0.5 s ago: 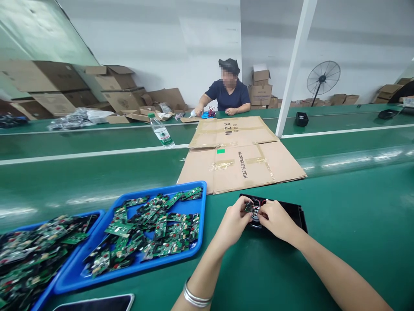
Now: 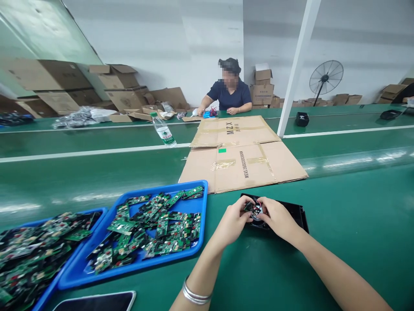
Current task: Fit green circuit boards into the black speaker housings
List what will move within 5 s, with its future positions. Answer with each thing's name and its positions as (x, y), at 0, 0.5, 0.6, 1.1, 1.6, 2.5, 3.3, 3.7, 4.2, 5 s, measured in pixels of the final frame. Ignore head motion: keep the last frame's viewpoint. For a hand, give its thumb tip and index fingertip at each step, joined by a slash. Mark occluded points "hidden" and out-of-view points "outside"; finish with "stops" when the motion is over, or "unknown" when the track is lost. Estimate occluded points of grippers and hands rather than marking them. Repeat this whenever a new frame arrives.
black speaker housing: (274, 217) (274, 217) (274, 217) (274, 217) (274, 217) (274, 217) (274, 217) (274, 217) (274, 218) (335, 200)
green circuit board: (251, 209) (249, 210) (249, 210) (250, 208) (250, 207) (251, 207) (250, 209) (253, 210) (281, 198) (317, 182)
left hand: (253, 212)/(256, 206) (251, 212)/(255, 207) (253, 214)/(255, 207) (255, 213)/(252, 207) (256, 212)/(253, 205) (257, 212)/(255, 205) (250, 214)/(257, 208) (250, 214)/(255, 207) (258, 212)/(249, 212) (248, 199)/(242, 207)
right hand: (260, 213)/(258, 209) (257, 216)/(258, 215) (258, 217)/(259, 214) (272, 202)/(268, 203) (266, 218)/(267, 221) (263, 214)/(263, 220) (259, 216)/(258, 213) (261, 215)/(258, 208) (276, 222)/(272, 190) (330, 206)/(326, 183)

